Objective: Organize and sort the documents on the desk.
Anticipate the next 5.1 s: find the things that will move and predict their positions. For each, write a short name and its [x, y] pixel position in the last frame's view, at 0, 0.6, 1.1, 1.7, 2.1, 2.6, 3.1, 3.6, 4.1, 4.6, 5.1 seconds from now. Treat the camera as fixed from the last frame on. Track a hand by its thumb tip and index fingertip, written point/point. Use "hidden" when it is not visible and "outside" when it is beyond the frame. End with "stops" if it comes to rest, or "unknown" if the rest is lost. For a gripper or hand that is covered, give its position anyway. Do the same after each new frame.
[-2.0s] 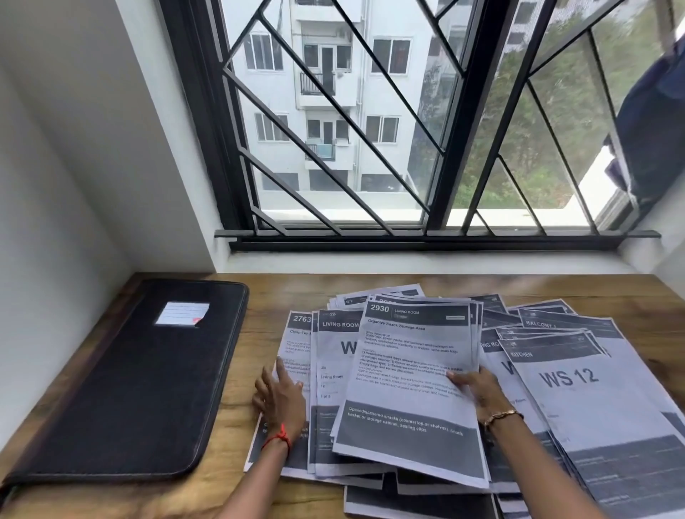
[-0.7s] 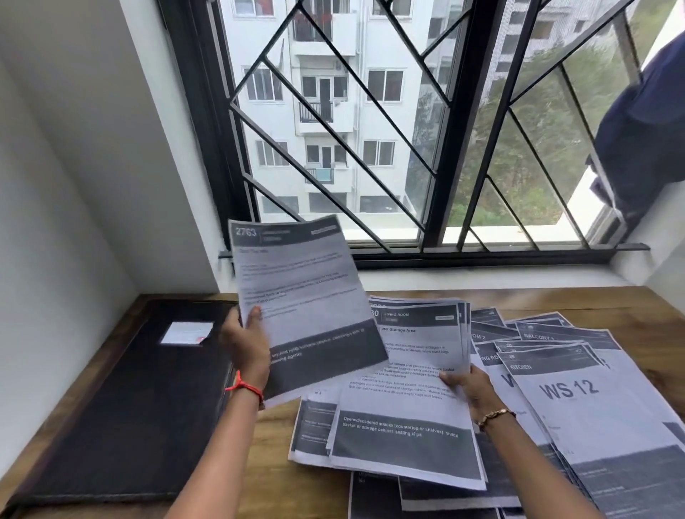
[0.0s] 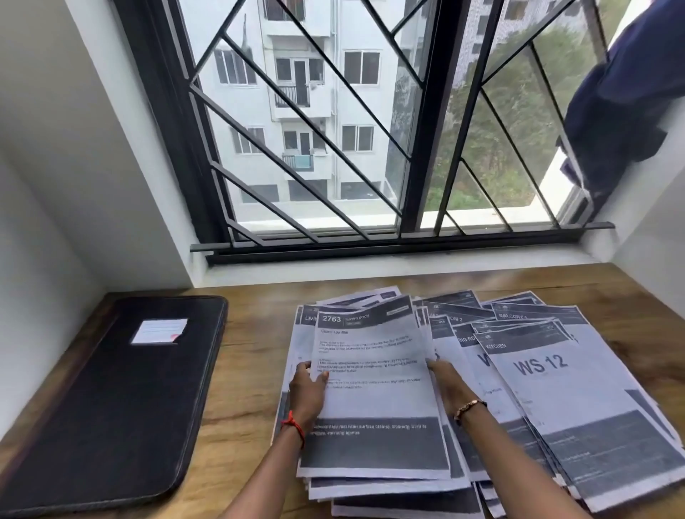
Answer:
printed sheet numbered 2763: [372, 387] [378, 393] [375, 388] [244, 365] [227, 362] [246, 367] [257, 375] [262, 386] [272, 383] stops
paper stack headed 2930: [441, 423] [388, 486] [383, 482] [252, 456] [237, 449] [254, 452] [257, 471] [261, 478] [273, 469] [279, 465] [279, 465]
WS 15 balcony sheet: [458, 380] [458, 380] [458, 380] [458, 380] [430, 394] [464, 415] [506, 426] [501, 425] [510, 427] [509, 452] [503, 402]
WS 16 living room sheet: [303, 358] [303, 358] [303, 358] [336, 363] [344, 373] [372, 384] [421, 384] [422, 389] [427, 387] [421, 392] [421, 392]
WS balcony 2 sheet: hidden hidden hidden hidden [303, 378] [323, 386] [371, 378] [368, 348] [381, 346] stops
left hand: [324, 373]/[312, 364] [339, 385]/[323, 359] [341, 407]/[329, 359] [207, 395]/[193, 349] [185, 395]/[171, 351] [204, 396]/[194, 351] [217, 404]/[210, 358] [219, 409]/[219, 359] [224, 395]/[214, 357] [438, 392]/[428, 382] [456, 382]/[464, 373]
right hand: [412, 359]/[405, 358] [402, 376]/[421, 347] [411, 381]/[405, 360] [307, 384]/[300, 367] [320, 409]/[325, 387] [340, 392]/[314, 374] [377, 381]/[370, 373] [324, 398]/[335, 373] [344, 385]/[354, 359] [470, 333]/[461, 334] [527, 365]/[529, 368]

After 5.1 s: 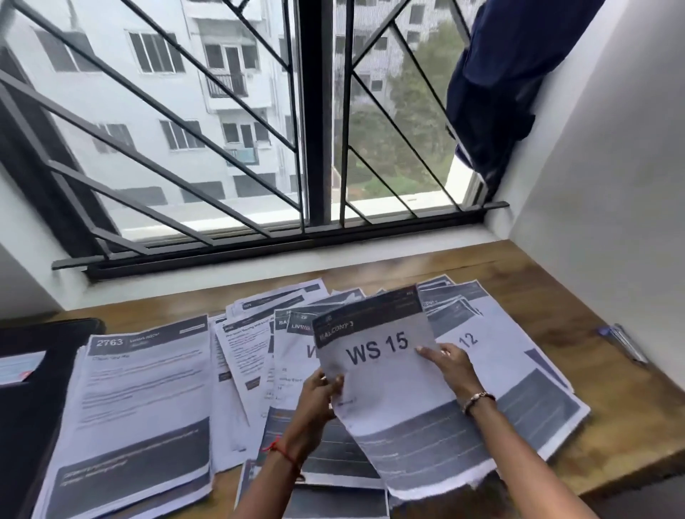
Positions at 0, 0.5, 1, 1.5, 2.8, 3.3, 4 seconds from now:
WS 15 balcony sheet: [398, 391] [436, 351] [438, 346] [371, 363] [289, 379] [369, 370] [397, 351]
WS 16 living room sheet: [305, 396] [322, 395] [338, 384] [295, 391] hidden hidden hidden
WS 12 kitchen sheet: [503, 375] [503, 375] [503, 375] [503, 375] [503, 375] [491, 378] [438, 390]
left hand: [345, 379]/[351, 369] [356, 367]/[340, 352] [377, 359]/[384, 365] [307, 375]/[270, 364] [239, 320]/[269, 335] [314, 354]/[319, 350] [320, 363]/[314, 346]
right hand: [416, 351]/[421, 353] [475, 340]/[477, 350] [471, 340]/[477, 340] [405, 336]/[401, 339] [341, 329]/[345, 322] [410, 337]/[415, 354] [447, 365]/[456, 350]

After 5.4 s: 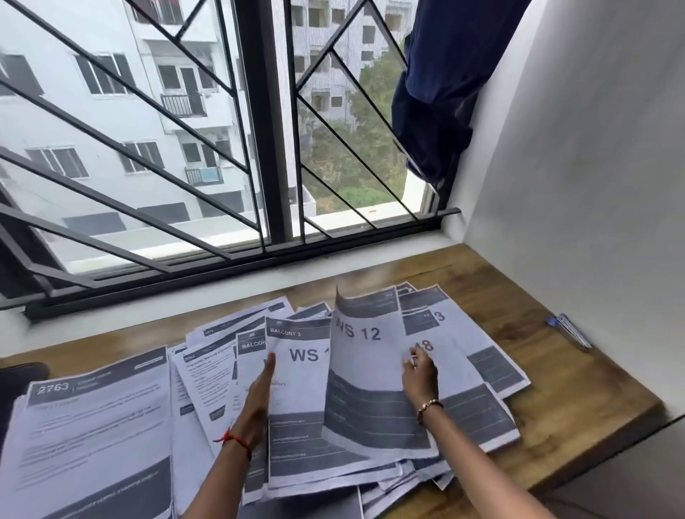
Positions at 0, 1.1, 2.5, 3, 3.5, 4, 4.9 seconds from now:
WS 16 living room sheet: hidden hidden [362, 385] [359, 380] [375, 380] [391, 401] [391, 401]
WS 12 kitchen sheet: [372, 369] [362, 386] [434, 384] [436, 383] [437, 387] [453, 357] [444, 350]
left hand: [274, 355]/[295, 363] [315, 391]/[309, 375] [399, 382]/[366, 365] [390, 385]/[382, 366] [396, 384]/[402, 366] [410, 348]/[405, 333] [408, 348]/[405, 334]
right hand: [409, 360]/[407, 355] [449, 358]/[454, 348] [461, 347]/[459, 344] [458, 358]/[458, 352] [456, 364]/[457, 361] [477, 341]/[476, 334] [466, 321]/[463, 316]

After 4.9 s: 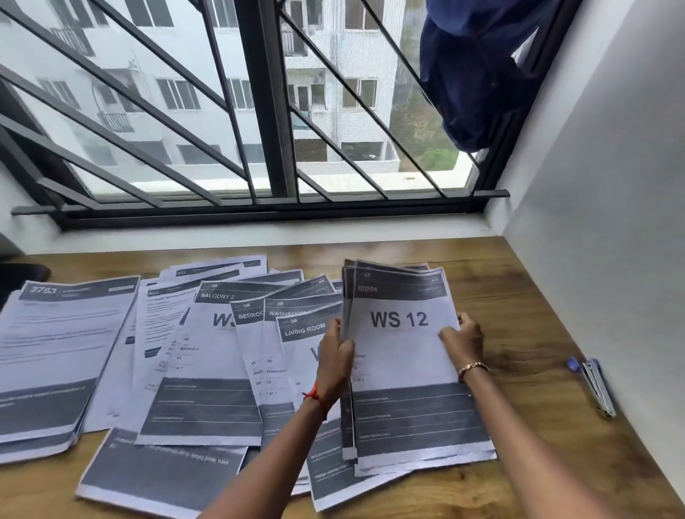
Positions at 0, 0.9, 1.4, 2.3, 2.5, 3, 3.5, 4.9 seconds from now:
WS 12 kitchen sheet: [409, 358] [362, 386] [358, 373] [349, 381] [347, 376] [328, 368] [284, 339] [277, 349]
WS balcony 2 sheet: [209, 358] [209, 358] [209, 358] [209, 358] [209, 358] [207, 360] [185, 374] hidden
WS bedroom sheet: [254, 353] [254, 353] [254, 353] [263, 364] [260, 361] hidden hidden hidden
WS washroom sheet: [276, 353] [294, 359] [275, 344] hidden hidden hidden hidden hidden
left hand: [351, 346]/[357, 329] [315, 378]/[326, 354] [306, 367]/[308, 350] [277, 368]/[268, 332] [276, 352]/[274, 349] [287, 349]/[250, 319] [230, 329]/[231, 310] [237, 344]/[234, 321]
right hand: [445, 334]/[444, 327] [389, 350]/[398, 348] [380, 326]/[396, 319] [379, 344]/[396, 319] [377, 342]/[392, 319] [361, 333]/[373, 311] [321, 303]/[336, 293] [321, 319]/[331, 318]

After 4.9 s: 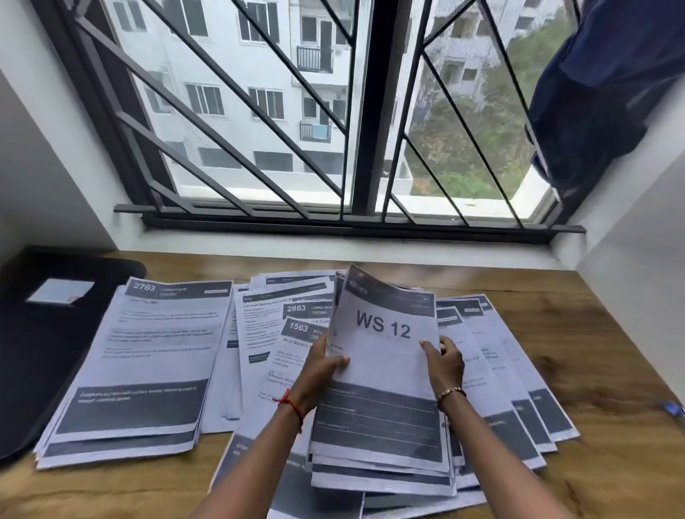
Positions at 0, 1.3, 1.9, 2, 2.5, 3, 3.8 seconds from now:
WS 12 kitchen sheet: [383, 366] [444, 329] [495, 316] [526, 323] [623, 329] [594, 331] [597, 325]
left hand: [352, 358]/[348, 335] [407, 325]/[394, 313] [441, 321]/[444, 305] [472, 331]/[465, 303] [563, 338]/[539, 306] [527, 333]/[522, 328] [520, 327]/[512, 307]
right hand: [422, 340]/[427, 339] [460, 317]/[478, 307] [526, 331]/[547, 301] [553, 337]/[567, 307] [632, 339]/[630, 312] [593, 322]/[597, 322] [559, 309]/[563, 298]

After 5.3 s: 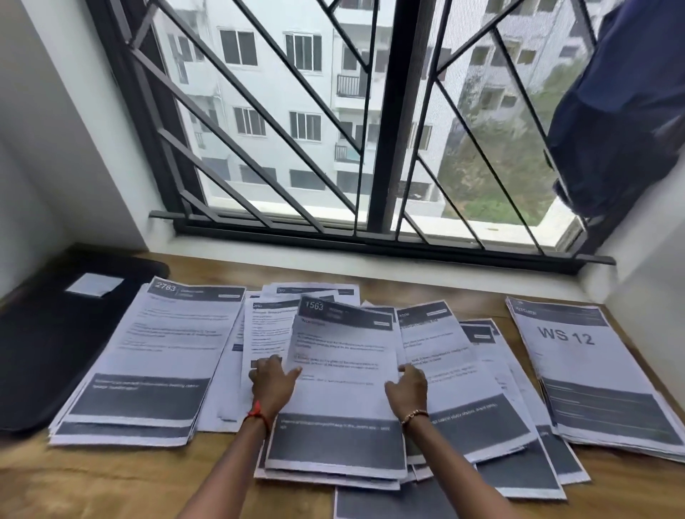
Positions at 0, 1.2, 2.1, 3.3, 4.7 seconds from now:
printed sheet numbered 1563: [340, 387] [368, 389] [473, 424] [430, 392] [428, 419]
printed sheet numbered 2683: [332, 478] [366, 482] [452, 506] hidden hidden
left hand: [297, 365]/[280, 362] [324, 371]/[312, 359] [330, 383]/[326, 365] [397, 385]/[374, 367] [400, 408]/[388, 371]
right hand: [390, 385]/[398, 374] [406, 381]/[409, 376] [534, 416]/[530, 423] [483, 374]/[476, 364] [469, 405]/[470, 392]

